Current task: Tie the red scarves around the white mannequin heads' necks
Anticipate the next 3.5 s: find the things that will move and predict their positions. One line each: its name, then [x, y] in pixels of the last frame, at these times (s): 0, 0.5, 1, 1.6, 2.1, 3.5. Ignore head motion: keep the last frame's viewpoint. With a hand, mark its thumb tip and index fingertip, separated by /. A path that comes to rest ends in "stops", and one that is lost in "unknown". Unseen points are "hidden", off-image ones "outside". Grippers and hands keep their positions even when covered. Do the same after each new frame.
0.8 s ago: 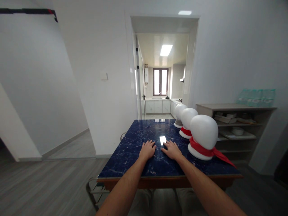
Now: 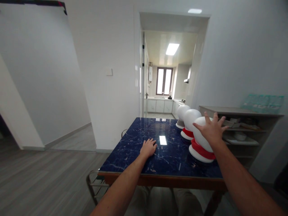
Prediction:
white mannequin head: [202, 137] [204, 137] [171, 129] [160, 128] stops
coral red scarf: [202, 152] [203, 151] [172, 143] [163, 143] [163, 142] [207, 165]
left hand: [157, 144]/[156, 141] [157, 144]/[157, 141] [161, 146]/[157, 135] [159, 148]/[151, 132] [159, 151]/[153, 133] [144, 151]/[147, 144]
right hand: [194, 122]/[205, 113] [196, 125]/[206, 117] [166, 119]/[174, 111] [164, 118]/[166, 115] [166, 142]/[165, 137] [252, 150]/[248, 146]

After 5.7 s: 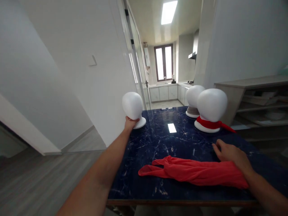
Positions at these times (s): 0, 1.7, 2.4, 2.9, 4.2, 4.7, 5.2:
white mannequin head: [211, 108] hidden [167, 117] [166, 122] stops
bright red scarf: [211, 124] hidden [166, 132] [172, 135] hidden hidden hidden
left hand: [140, 119]/[131, 115] [151, 136]/[152, 137] [161, 143]/[156, 130] [166, 146]/[160, 131] [166, 146]/[161, 134] stops

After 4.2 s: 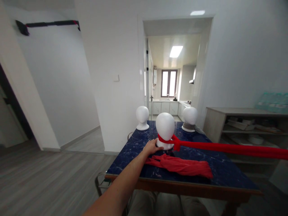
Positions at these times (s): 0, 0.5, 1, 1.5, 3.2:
bright red scarf: hidden hidden hidden [176, 170] [180, 158]
left hand: [163, 148]/[160, 140] [163, 149]/[159, 140] [161, 150]/[159, 139] [149, 140]/[151, 137] [168, 167]/[169, 157]

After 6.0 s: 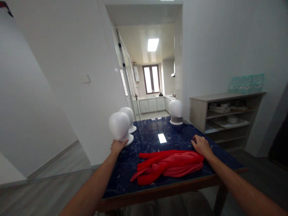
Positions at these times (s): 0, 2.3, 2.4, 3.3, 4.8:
white mannequin head: [176, 111] hidden hidden [154, 128] [153, 127]
gray scarf: [176, 119] hidden hidden [173, 138] hidden
left hand: [128, 140]/[118, 139] [149, 142]/[148, 139] [150, 142]/[146, 137] [155, 149]/[149, 135] [155, 148]/[147, 135]

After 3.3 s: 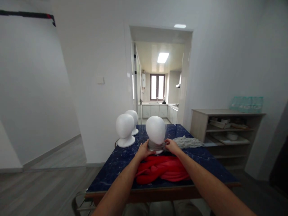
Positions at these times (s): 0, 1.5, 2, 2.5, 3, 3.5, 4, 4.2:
gray scarf: [173, 144] hidden [216, 151] [207, 168] [174, 168] [169, 168] [167, 168] [168, 172]
left hand: [154, 153]/[150, 139] [155, 152]/[148, 138] [144, 149]/[148, 147] [161, 165]/[159, 162] [143, 152]/[144, 151] [153, 144]/[148, 141] [151, 176]/[157, 163] [152, 175]/[157, 164]

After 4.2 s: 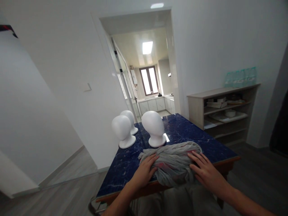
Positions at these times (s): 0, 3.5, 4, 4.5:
white mannequin head: [154, 128] [110, 149] stops
gray scarf: [172, 162] [171, 153] stops
left hand: [156, 169]/[159, 157] [116, 160]/[113, 155] unknown
right hand: [196, 172]/[189, 170] [193, 136]/[196, 135] [193, 136]/[195, 135] [195, 133]/[194, 134]

